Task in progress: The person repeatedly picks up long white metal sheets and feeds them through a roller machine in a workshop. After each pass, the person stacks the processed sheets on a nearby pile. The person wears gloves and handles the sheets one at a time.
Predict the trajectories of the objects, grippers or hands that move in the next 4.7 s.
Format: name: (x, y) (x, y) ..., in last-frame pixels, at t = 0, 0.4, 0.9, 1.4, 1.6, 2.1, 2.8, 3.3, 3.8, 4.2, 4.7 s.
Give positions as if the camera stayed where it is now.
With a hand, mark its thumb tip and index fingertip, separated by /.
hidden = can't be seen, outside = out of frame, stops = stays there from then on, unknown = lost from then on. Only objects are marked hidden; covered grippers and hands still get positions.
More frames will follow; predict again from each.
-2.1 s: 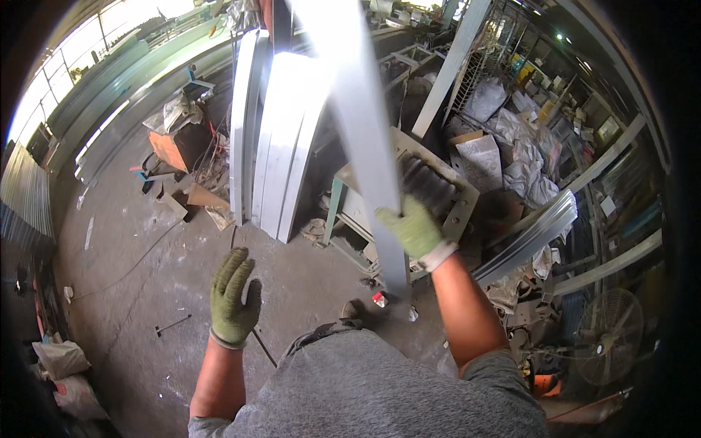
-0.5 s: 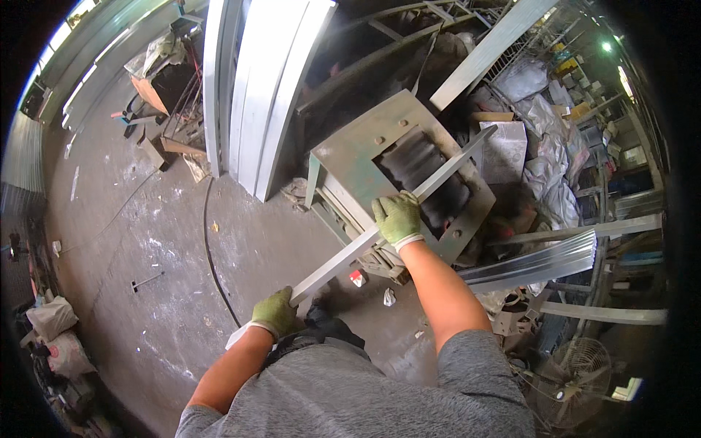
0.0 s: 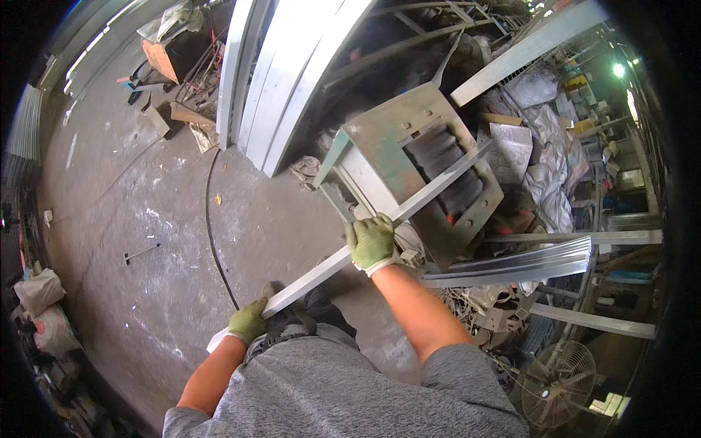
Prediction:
long flat silver-white metal strip: (361, 246) (352, 252) (371, 234) (384, 230) (390, 221) (397, 226) (358, 251) (344, 265) (375, 235) (357, 248) (360, 234)
left hand: (273, 315)/(268, 301) (238, 337)/(233, 322) (277, 305)/(271, 291) (274, 318)/(270, 310) (289, 304)/(282, 298) (330, 269)/(317, 277) (256, 308)/(254, 318) (221, 332)/(220, 343) (307, 280)/(296, 284) (237, 325)/(232, 330) (273, 286)/(267, 299)
right hand: (349, 226)/(356, 230) (302, 268)/(310, 270) (357, 221)/(364, 227) (341, 239)/(344, 238) (361, 215)/(364, 215) (401, 175)/(405, 187) (331, 229)/(340, 239) (282, 273)/(292, 280) (381, 190)/(387, 201) (296, 258)/(305, 265) (327, 232)/(337, 237)

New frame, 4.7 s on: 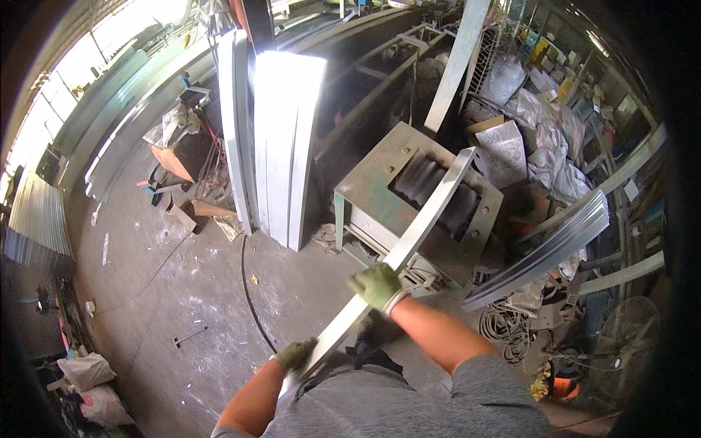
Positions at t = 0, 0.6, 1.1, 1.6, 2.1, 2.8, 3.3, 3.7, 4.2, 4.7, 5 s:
long flat silver-white metal strip: (381, 277) (388, 264) (367, 301) (370, 291) (379, 285) (401, 258) (381, 286) (366, 307) (370, 292) (362, 313) (348, 318)
left hand: (315, 342)/(312, 356) (330, 352)/(334, 332) (302, 390)/(302, 375) (300, 381)/(301, 365) (300, 380)/(298, 368) (358, 307)/(346, 315) (321, 351)/(316, 356) (286, 372)/(287, 378) (302, 354)/(302, 358) (285, 380)/(284, 385) (269, 390)/(267, 394)
right hand: (347, 282)/(359, 285) (352, 256)/(365, 263) (315, 319)/(327, 321) (320, 312)/(330, 313) (320, 326)/(323, 321) (380, 227)/(389, 234) (344, 280)/(354, 285) (314, 315)/(325, 320) (332, 291)/(342, 294) (308, 325)/(319, 329) (297, 335)/(298, 327)

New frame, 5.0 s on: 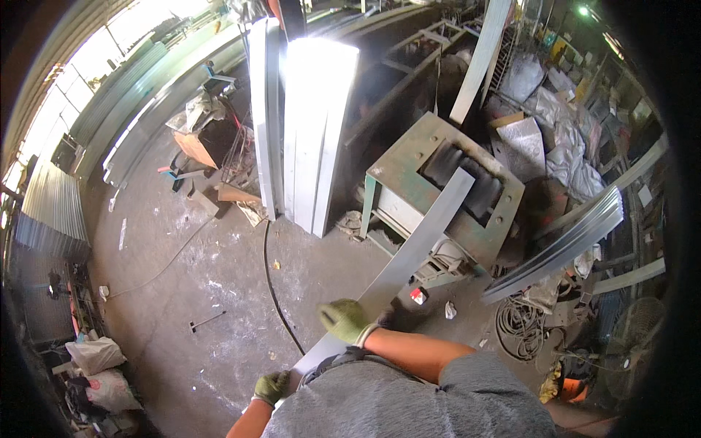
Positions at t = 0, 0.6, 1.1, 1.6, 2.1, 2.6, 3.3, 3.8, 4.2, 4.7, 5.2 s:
long flat silver-white metal strip: (373, 301) (401, 267) (400, 231) (374, 220) (319, 183) (320, 162) (322, 135) (332, 132) (330, 128) (332, 133) (337, 135)
left hand: (288, 374)/(285, 378) (291, 340)/(286, 334) (299, 335)/(277, 309) (318, 336)/(293, 314) (279, 336)/(269, 328) (293, 360)/(287, 362) (298, 353)/(294, 357) (296, 354)/(292, 355) (298, 353)/(293, 355) (291, 338)/(288, 343) (284, 325)/(281, 329)
right hand: (324, 314)/(325, 307) (436, 245)/(411, 233) (396, 238)/(390, 235) (386, 211)/(382, 218) (353, 179)/(360, 182) (339, 170)/(344, 171) (329, 160)/(339, 163) (338, 151)/(355, 160) (339, 146)/(358, 154) (345, 147)/(364, 148) (351, 147)/(365, 148)

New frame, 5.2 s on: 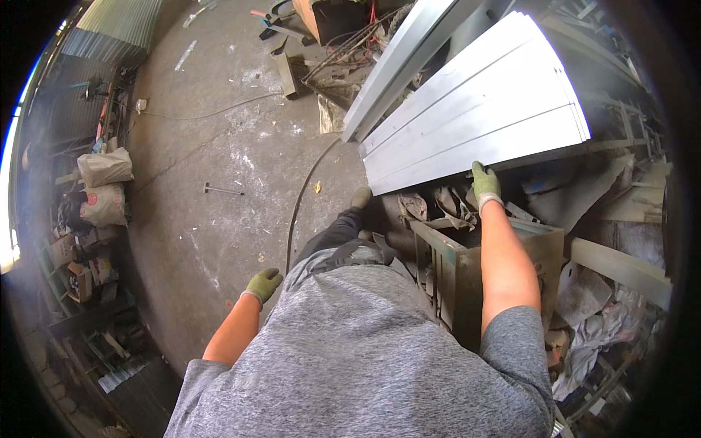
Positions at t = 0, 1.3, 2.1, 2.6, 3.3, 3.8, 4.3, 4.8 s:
long flat silver-white metal strip: (471, 155) (455, 161) stops
long flat silver-white metal strip: hidden hidden (502, 393) (502, 393) (510, 389) (508, 395) (484, 424) (456, 352)
left hand: (281, 277)/(277, 271) (304, 201)/(307, 192) (349, 245)/(345, 233) (369, 260)/(364, 251) (339, 304)/(331, 294) (339, 306)/(335, 293) (358, 321)/(364, 300) (315, 309)/(326, 298)
right hand: (473, 160)/(484, 168) (390, 333)/(389, 334) (398, 374)/(396, 377) (469, 390)/(467, 402) (527, 399)/(520, 408) (507, 406)/(509, 412) (476, 437)/(487, 436) (498, 416)/(514, 389)

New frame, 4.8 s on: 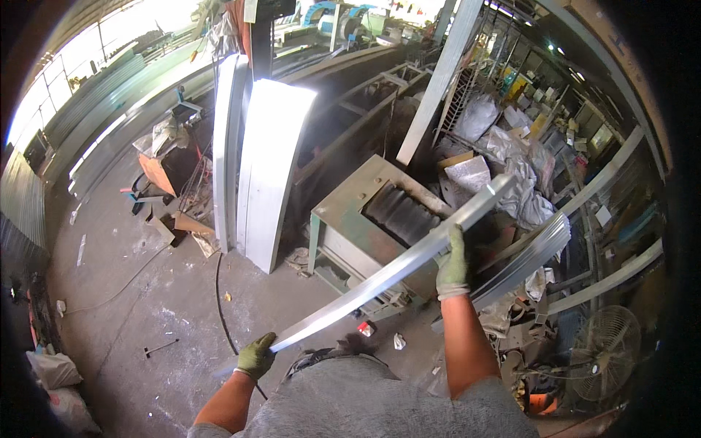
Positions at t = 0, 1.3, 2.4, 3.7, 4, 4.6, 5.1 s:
long flat silver-white metal strip: (396, 270) (366, 262) (312, 326) (415, 189) (413, 194) (359, 276) (320, 328)
left hand: (275, 350)/(275, 334) (277, 374)/(272, 366) (213, 426)/(211, 419) (372, 242)/(368, 241) (370, 256)/(359, 257) (275, 377)/(270, 375) (231, 422)/(228, 417)
right hand: (458, 230)/(450, 221) (376, 237)/(370, 249) (294, 327)/(300, 330) (410, 358)/(407, 362) (411, 350)/(406, 355) (401, 304)/(405, 298) (309, 334)/(310, 323)

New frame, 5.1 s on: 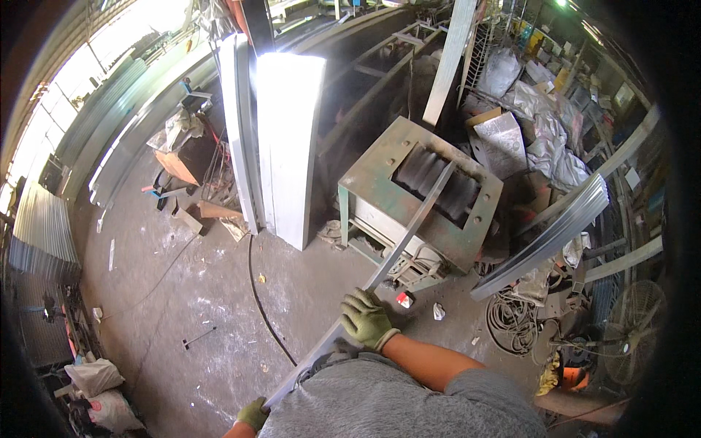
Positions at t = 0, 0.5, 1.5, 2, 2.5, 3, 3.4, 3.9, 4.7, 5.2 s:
long flat silver-white metal strip: (357, 304) (392, 251) (386, 275) (365, 308) (355, 310) (427, 204) (454, 161) (451, 167) (432, 206) (432, 194)
left hand: (270, 407)/(267, 402) (328, 338)/(325, 332) (316, 344)/(311, 354) (274, 391)/(275, 397) (267, 393)/(267, 394) (372, 284)/(354, 289) (416, 223)/(402, 227) (409, 246)/(388, 254) (394, 275)/(377, 282) (381, 283)/(363, 285)
right hand: (345, 315)/(345, 303) (390, 209)/(395, 212) (381, 239)/(388, 244) (333, 312)/(341, 311) (327, 321)/(332, 313) (389, 240)/(393, 227) (421, 210)/(424, 204) (402, 197)/(406, 199) (384, 232)/(390, 235) (374, 238)/(381, 241)

